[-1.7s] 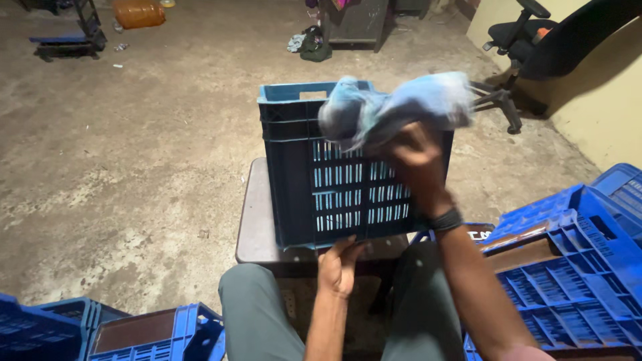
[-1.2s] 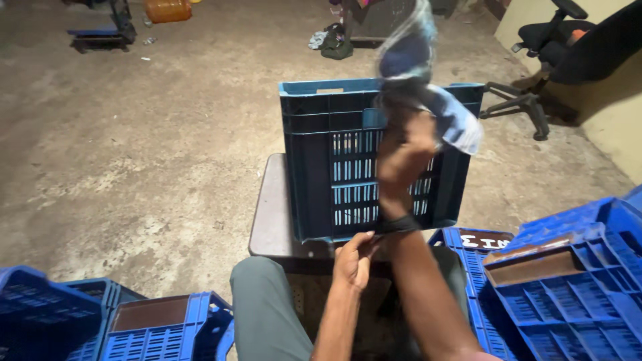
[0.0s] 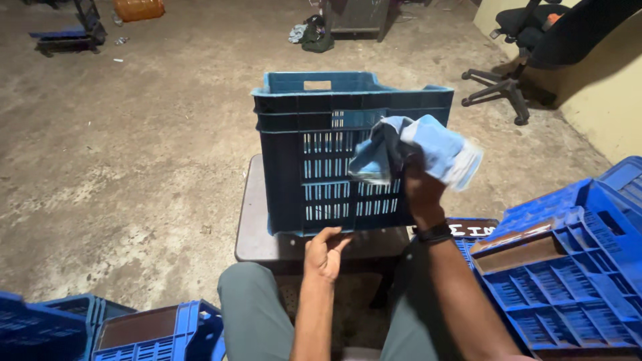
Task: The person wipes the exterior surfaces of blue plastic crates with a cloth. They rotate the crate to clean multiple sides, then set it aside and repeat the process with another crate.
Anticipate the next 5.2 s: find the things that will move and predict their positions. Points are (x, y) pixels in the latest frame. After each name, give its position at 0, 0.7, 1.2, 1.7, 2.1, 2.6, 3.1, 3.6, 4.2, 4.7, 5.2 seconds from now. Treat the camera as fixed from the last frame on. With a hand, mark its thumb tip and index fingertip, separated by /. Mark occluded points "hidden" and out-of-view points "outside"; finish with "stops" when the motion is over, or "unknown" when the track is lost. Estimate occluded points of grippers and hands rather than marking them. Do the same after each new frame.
dark blue plastic crate: (346, 158) (337, 155) (339, 153) (334, 155) (332, 157) (331, 155) (334, 156) (337, 148) (333, 152) (340, 147) (343, 147)
light blue cloth: (414, 150) (446, 124) (420, 192) (426, 171) (415, 191) (402, 207) (403, 122) (359, 211) (410, 105) (366, 201) (382, 101)
left hand: (335, 231)/(336, 228) (328, 224)/(329, 219) (329, 219)/(328, 216) (326, 223)/(324, 221) (322, 226)/(320, 224) (322, 223)/(322, 220) (324, 221)/(324, 220) (323, 216)/(326, 216) (326, 221)/(328, 219) (325, 218)/(328, 218) (331, 217)/(332, 215)
right hand: (411, 158)/(414, 146) (433, 162)/(430, 147) (414, 216)/(415, 205) (408, 200)/(421, 194) (417, 211)/(419, 201) (405, 224)/(405, 208) (386, 152)/(394, 135) (363, 243)/(354, 231) (393, 128)/(391, 110) (365, 242)/(359, 228) (400, 116)/(398, 92)

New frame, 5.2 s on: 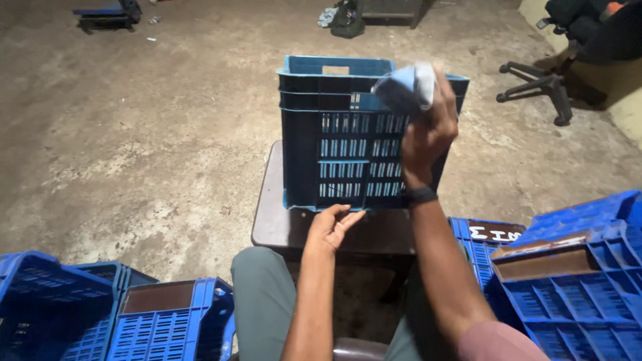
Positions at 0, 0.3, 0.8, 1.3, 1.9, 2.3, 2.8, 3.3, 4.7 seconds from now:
light blue cloth: (406, 88) (356, 135) (343, 193) (305, 116) (412, 112) (334, 167) (373, 151) (349, 169) (415, 127)
left hand: (346, 207)/(347, 205) (344, 207)/(344, 200) (343, 207)/(345, 200) (349, 210)/(348, 204) (345, 209)/(349, 209) (330, 202)/(333, 196) (349, 208)/(355, 209) (343, 214)/(344, 212) (342, 212)/(344, 214)
right hand: (425, 106)/(425, 80) (352, 172)/(333, 156) (350, 213)/(337, 197) (277, 124)/(268, 114) (424, 123)/(435, 93) (340, 206)/(326, 191) (406, 157)/(395, 138) (352, 190)/(344, 183) (438, 126)/(432, 102)

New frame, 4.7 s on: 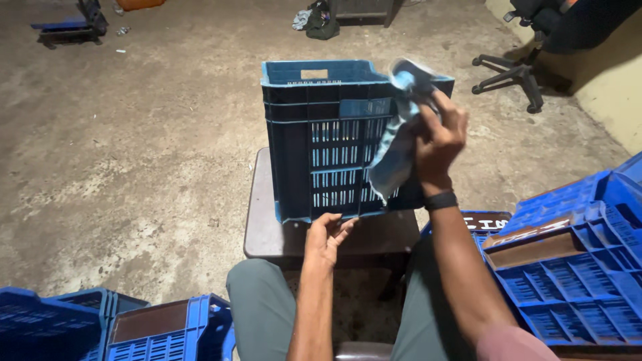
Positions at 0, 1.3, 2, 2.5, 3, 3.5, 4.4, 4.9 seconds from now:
dark blue plastic crate: (349, 142) (342, 145) (348, 145) (348, 146) (357, 150) (362, 156) (392, 172) (370, 191)
light blue cloth: (403, 125) (441, 71) (412, 182) (324, 155) (382, 235) (468, 156) (524, 139) (544, 123)
left hand: (335, 214)/(338, 217) (328, 218)/(331, 220) (330, 219)/(334, 220) (328, 221)/(334, 217) (341, 231)/(345, 230) (356, 250)/(363, 244) (303, 254)/(317, 263) (244, 278)/(270, 263)
right hand: (426, 123)/(419, 100) (452, 88)/(461, 66) (419, 180)/(420, 164) (317, 186)/(307, 180) (399, 256)/(393, 243) (473, 181)/(480, 153) (543, 111)/(554, 112) unknown

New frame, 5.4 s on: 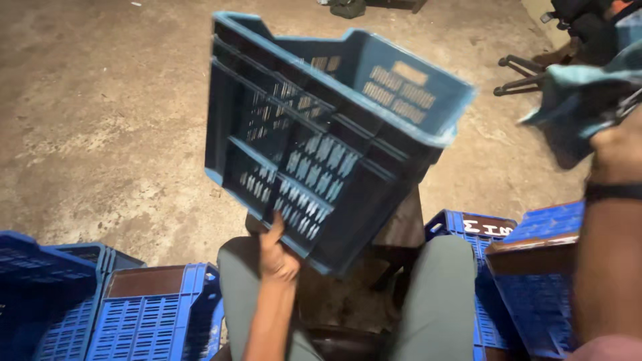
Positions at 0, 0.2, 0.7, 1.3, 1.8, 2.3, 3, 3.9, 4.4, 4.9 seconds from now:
dark blue plastic crate: (323, 140) (295, 135) (320, 108) (324, 116) (335, 120) (331, 122) (346, 110) (349, 121) (348, 117) (359, 109)
light blue cloth: (582, 105) (505, 178) (445, 89) (398, 185) (411, 151) (428, 83) (392, 145) (329, 93) (392, 79) (294, 127)
left hand: (281, 214)/(277, 195) (292, 198)/(293, 184) (326, 186)/(316, 191) (328, 188)/(315, 183) (338, 192)/(334, 185) (339, 194)/(337, 191) (348, 190)/(347, 191) (344, 194)/(345, 189) (351, 193)/(347, 187) (351, 186)/(344, 178)
right hand: outside (569, 171)/(540, 159) (422, 121)/(445, 110) (384, 197)/(384, 187) (398, 180)/(403, 162) (399, 106)/(401, 79) (386, 168)/(369, 151) (325, 123)/(304, 110) (404, 78)/(440, 44) (288, 161)/(264, 151)

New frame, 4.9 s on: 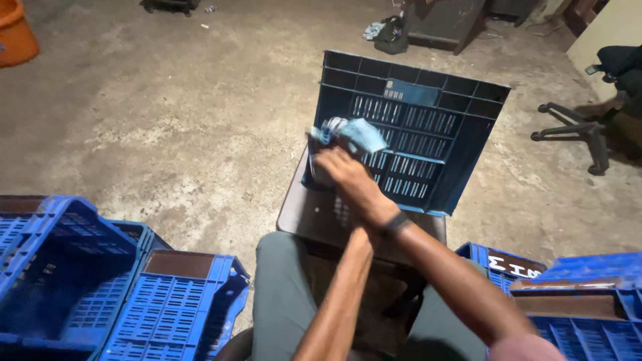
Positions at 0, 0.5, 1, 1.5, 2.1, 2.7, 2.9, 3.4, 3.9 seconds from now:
dark blue plastic crate: (401, 133) (397, 134) (406, 131) (399, 143) (398, 135) (388, 127) (390, 134) (390, 144) (382, 145)
light blue cloth: (346, 138) (329, 115) (329, 177) (360, 145) (436, 176) (385, 148) (366, 180) (422, 165) (347, 196)
left hand: (383, 204)/(377, 196) (384, 196)/(375, 188) (381, 202)/(372, 190) (384, 207)/(379, 194) (389, 207)/(380, 198) (375, 196)/(372, 189) (348, 215)/(355, 194) (381, 211)/(369, 208) (344, 221)/(340, 210)
right hand: (335, 168)/(316, 156) (337, 134)/(325, 116) (341, 185)/(323, 183) (376, 172)/(355, 157) (446, 194)/(435, 176) (374, 175)/(369, 153) (359, 211)/(342, 196) (440, 179)/(443, 154) (354, 215)/(344, 195)

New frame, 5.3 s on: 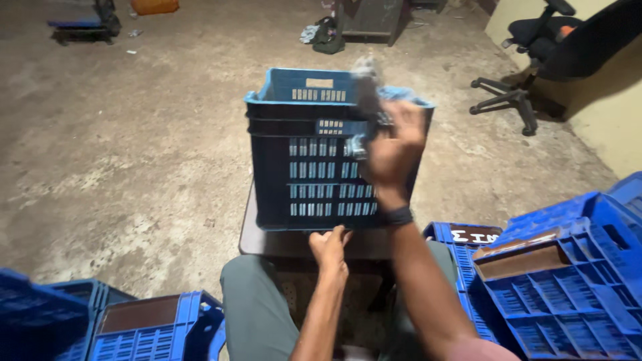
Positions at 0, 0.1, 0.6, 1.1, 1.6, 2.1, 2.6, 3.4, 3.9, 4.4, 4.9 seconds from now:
dark blue plastic crate: (336, 152) (339, 151) (348, 152) (340, 146) (335, 149) (336, 150) (333, 149) (354, 151) (358, 152) (344, 149) (341, 149)
light blue cloth: (371, 103) (329, 104) (284, 132) (309, 167) (377, 136) (372, 199) (390, 131) (306, 124) (409, 116) (337, 144) (350, 140)
left hand: (339, 226)/(333, 222) (338, 225)/(335, 220) (349, 226)/(336, 216) (317, 216)/(322, 204) (338, 220)/(326, 216) (337, 218)/(327, 213) (337, 220)/(328, 220) (344, 222)/(351, 214) (357, 225)/(346, 222) (340, 219)/(334, 210) (348, 217)/(337, 213)
right hand: (385, 123)/(383, 103) (347, 132)/(338, 103) (304, 126)/(293, 114) (301, 192)/(292, 192) (380, 134)/(380, 130) (371, 224)/(362, 219) (407, 155)/(396, 143) (289, 142)/(262, 127) (405, 134)/(404, 115) (314, 167)/(294, 161) (375, 159)/(363, 155)

